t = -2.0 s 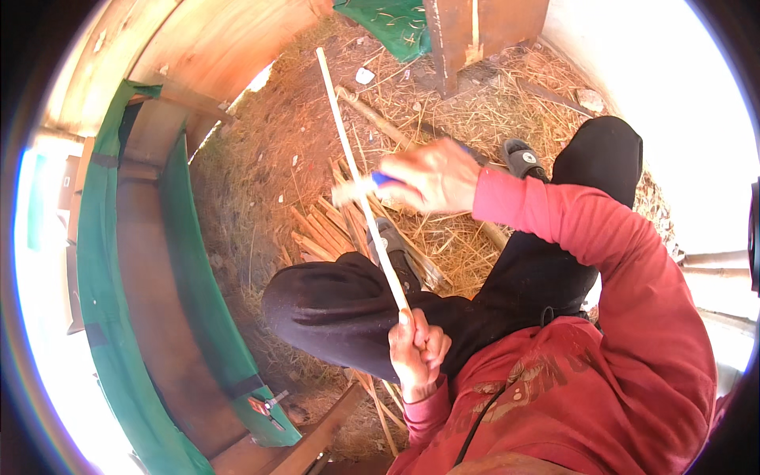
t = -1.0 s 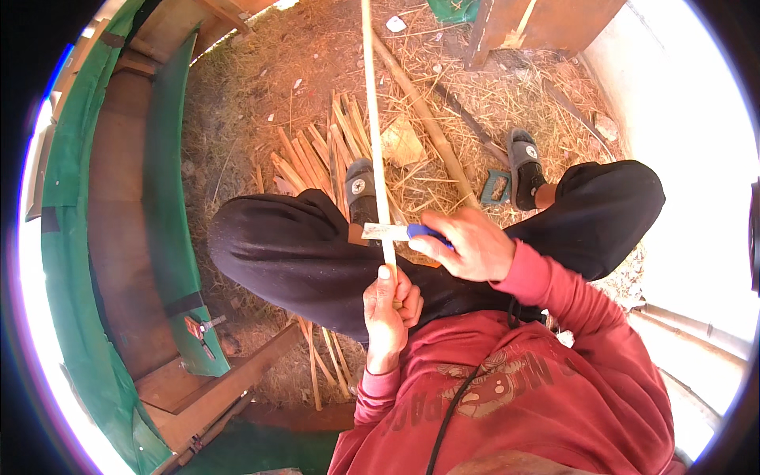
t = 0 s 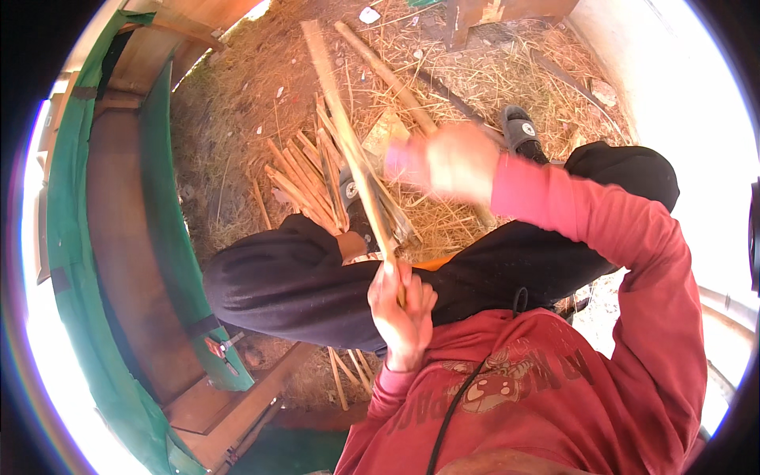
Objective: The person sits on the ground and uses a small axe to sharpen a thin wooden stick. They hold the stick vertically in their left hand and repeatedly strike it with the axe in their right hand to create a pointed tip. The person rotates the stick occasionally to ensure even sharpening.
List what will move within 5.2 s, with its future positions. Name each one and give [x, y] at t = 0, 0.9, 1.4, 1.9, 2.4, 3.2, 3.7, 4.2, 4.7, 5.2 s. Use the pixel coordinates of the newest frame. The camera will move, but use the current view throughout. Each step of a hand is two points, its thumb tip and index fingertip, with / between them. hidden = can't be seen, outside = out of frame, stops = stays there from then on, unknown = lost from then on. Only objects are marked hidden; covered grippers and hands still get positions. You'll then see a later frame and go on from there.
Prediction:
thin pale wooden stick: [353, 160] [343, 162] [350, 147] [335, 155] [379, 150] [388, 144] [383, 138] [347, 160] [365, 142] [353, 156]
blue-handled utility knife: [401, 158] [405, 125] [398, 191] [455, 28] [417, 83] [425, 57] [416, 76] [409, 175] [425, 69] [407, 235]
left hand: [390, 277]/[413, 293] [384, 288]/[413, 293] [372, 277]/[407, 283] [366, 282]/[404, 298] [388, 285]/[418, 305] [405, 290]/[424, 314] [396, 297]/[412, 325] [369, 277]/[403, 309] [383, 277]/[411, 321] [370, 264]/[400, 298]
right hand: [409, 146]/[437, 135] [416, 134]/[438, 123] [400, 211]/[426, 189] [446, 45]/[459, 55] [407, 117]/[435, 108] [413, 80]/[441, 86] [411, 90]/[439, 89] [412, 188]/[431, 163] [420, 87]/[442, 92] [407, 251]/[423, 223]

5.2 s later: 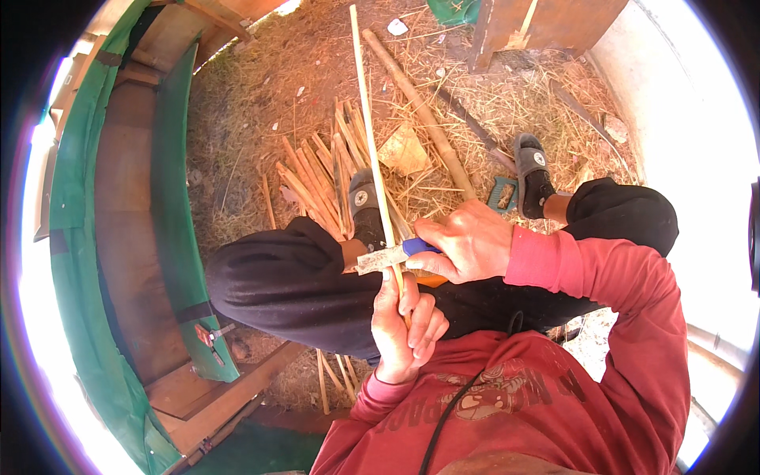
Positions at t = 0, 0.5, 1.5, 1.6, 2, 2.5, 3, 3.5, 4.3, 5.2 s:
thin pale wooden stick: [374, 164] [357, 169] [343, 170] [360, 156] [364, 157] [367, 158] [360, 148] [363, 146] [375, 152] [376, 149]
blue-handled utility knife: [416, 247] [437, 135] [416, 206] [410, 237] [417, 166] [410, 232] [428, 163] [411, 241] [414, 231] [412, 225]
left hand: [378, 271]/[403, 307] [364, 270]/[388, 298] [360, 272]/[396, 283] [374, 271]/[407, 291] [384, 266]/[406, 293] [378, 272]/[408, 293] [390, 281]/[427, 269] [381, 268]/[409, 281] [396, 275]/[408, 260] [379, 276]/[412, 277]
right hand: [415, 263]/[432, 237] [433, 147]/[445, 143] [416, 220]/[443, 205] [412, 252]/[437, 233] [426, 177]/[455, 167] [412, 248]/[436, 227] [427, 169]/[455, 168] [412, 260]/[439, 236] [416, 251]/[440, 224] [412, 240]/[440, 217]

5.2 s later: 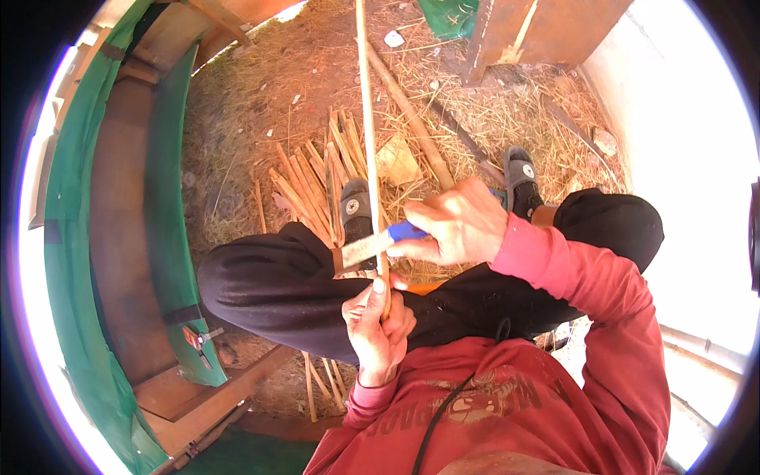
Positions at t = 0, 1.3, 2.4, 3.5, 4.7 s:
thin pale wooden stick: [370, 157] [351, 156] [420, 152] [376, 156] [371, 158]
blue-handled utility knife: [403, 232] [415, 202] [470, 68] [399, 203] [435, 97]
left hand: [371, 279]/[402, 281] [360, 283]/[399, 287] [398, 305]/[419, 320] [378, 274]/[402, 295] [361, 305]/[388, 328]
right hand: [403, 246]/[431, 224] [411, 220]/[435, 202] [462, 81]/[477, 95] [397, 222]/[425, 204] [418, 123]/[443, 127]

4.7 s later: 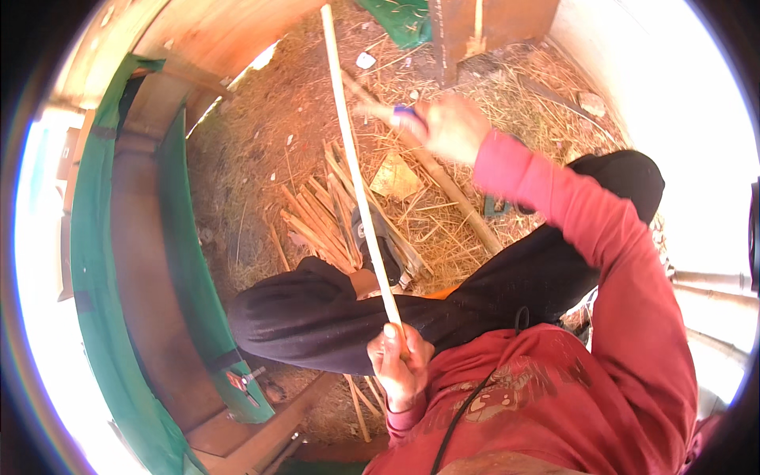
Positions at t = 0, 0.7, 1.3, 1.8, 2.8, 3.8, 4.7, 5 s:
thin pale wooden stick: [357, 184] [382, 187] [391, 197] [329, 215] [313, 204] [304, 209] [326, 205] [348, 188]
blue-handled utility knife: [404, 113] [415, 69] [408, 76] [400, 147] [412, 126] [392, 212] [415, 113] [392, 249]
left hand: [376, 320]/[405, 337] [394, 322]/[420, 342] [399, 333]/[420, 352] [362, 326]/[391, 341] [348, 295]/[386, 300] [345, 289]/[374, 309] [354, 283]/[372, 301] [363, 276]/[391, 291]
right hand: [394, 141]/[420, 138] [410, 86]/[433, 98] [408, 86]/[438, 99] [403, 162]/[416, 148] [412, 143]/[426, 131] [395, 221]/[409, 201] [411, 130]/[435, 127] [401, 264]/[414, 234]

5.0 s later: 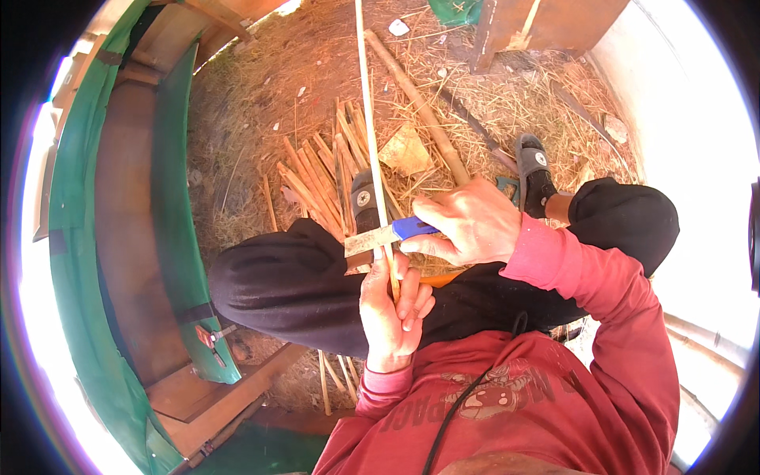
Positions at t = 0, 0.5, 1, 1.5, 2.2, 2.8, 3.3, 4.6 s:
thin pale wooden stick: [373, 151] [367, 153] [375, 147] [366, 148] [405, 156] [344, 182] [385, 149] [387, 225]
blue-handled utility knife: [407, 227] [519, 32] [414, 225] [506, 56] [447, 105] [484, 53] [435, 136] [524, 74]
left hand: [370, 251]/[400, 274] [366, 274]/[388, 308] [367, 254]/[395, 286] [365, 270]/[394, 300] [389, 300]/[410, 329] [351, 321]/[372, 346] [369, 286]/[392, 316] [347, 362]/[362, 383]
right hand: [414, 246]/[433, 216] [500, 53]/[515, 65] [420, 242]/[442, 219] [498, 79]/[507, 89] [441, 125]/[458, 119] [483, 69]/[493, 86] [433, 155]/[453, 145] [509, 73]/[519, 91]

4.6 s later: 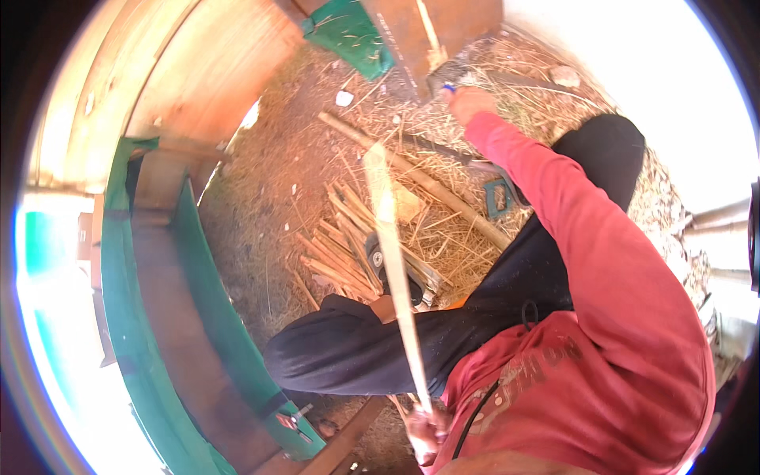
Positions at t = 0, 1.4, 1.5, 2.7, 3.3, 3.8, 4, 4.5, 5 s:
thin pale wooden stick: [394, 273] [330, 300] [331, 300] [349, 265] [393, 245] [360, 220] [360, 232] [349, 214] [272, 256]
blue-handled utility knife: [448, 88] [356, 172] [346, 187] [343, 168] [416, 76] [346, 175] [343, 186] [342, 170] [336, 293]
left hand: [402, 398]/[421, 413] [371, 411]/[394, 426] [374, 410]/[396, 425] [380, 384]/[404, 396] [407, 373]/[422, 372] [416, 321]/[422, 310] [419, 310]/[423, 295] [392, 309]/[415, 300] [334, 327]/[354, 317]
right hand: [434, 96]/[453, 105] [354, 182]/[364, 173] [343, 202]/[354, 190] [325, 186]/[333, 198] [384, 82]/[382, 93] [332, 196]/[350, 210] [330, 210]/[344, 222] [324, 196]/[341, 205] [347, 304]/[357, 280]

